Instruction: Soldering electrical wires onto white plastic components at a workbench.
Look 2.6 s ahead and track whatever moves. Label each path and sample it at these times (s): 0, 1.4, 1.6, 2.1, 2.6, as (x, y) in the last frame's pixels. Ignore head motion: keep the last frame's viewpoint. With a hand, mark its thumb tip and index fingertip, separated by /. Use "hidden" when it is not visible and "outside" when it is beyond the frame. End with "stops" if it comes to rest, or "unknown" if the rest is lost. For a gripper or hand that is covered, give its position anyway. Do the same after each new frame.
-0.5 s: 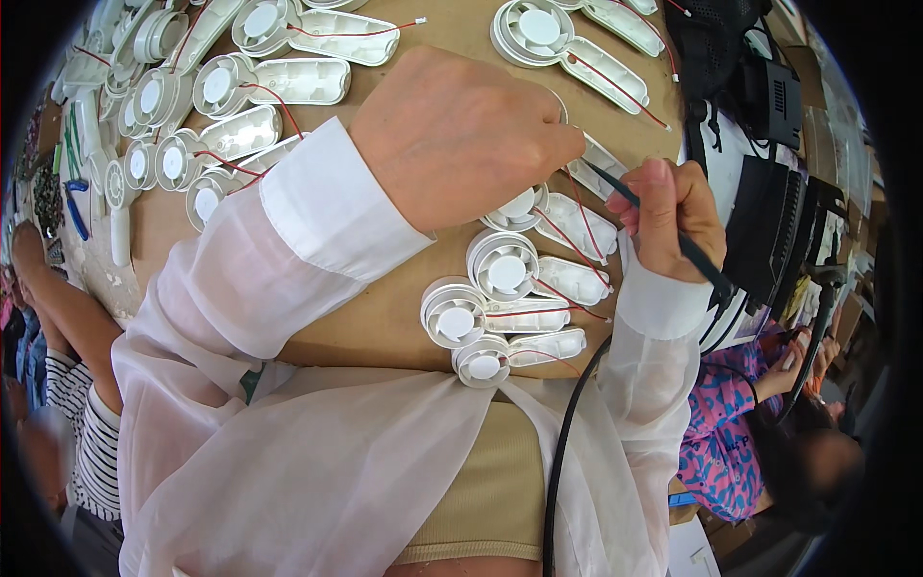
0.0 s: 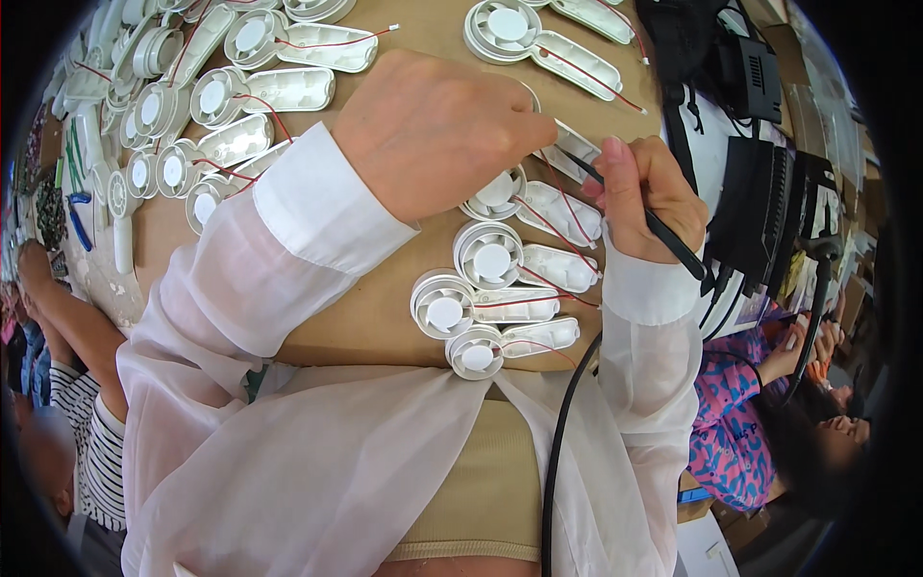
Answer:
dark metal tweezers: (635, 206) (720, 58) (731, 82) (701, 110) (708, 118)
handful of small white plastic plugs: hidden (504, 12) (532, 46) (546, 50) (540, 39)
left hand: (502, 131)/(516, 126) outside outside/(597, 10) outside/(614, 8) outside
right hand: (596, 146)/(603, 180) (723, 63)/(707, 43) (705, 84)/(708, 63) (643, 106)/(667, 86) (653, 121)/(679, 98)

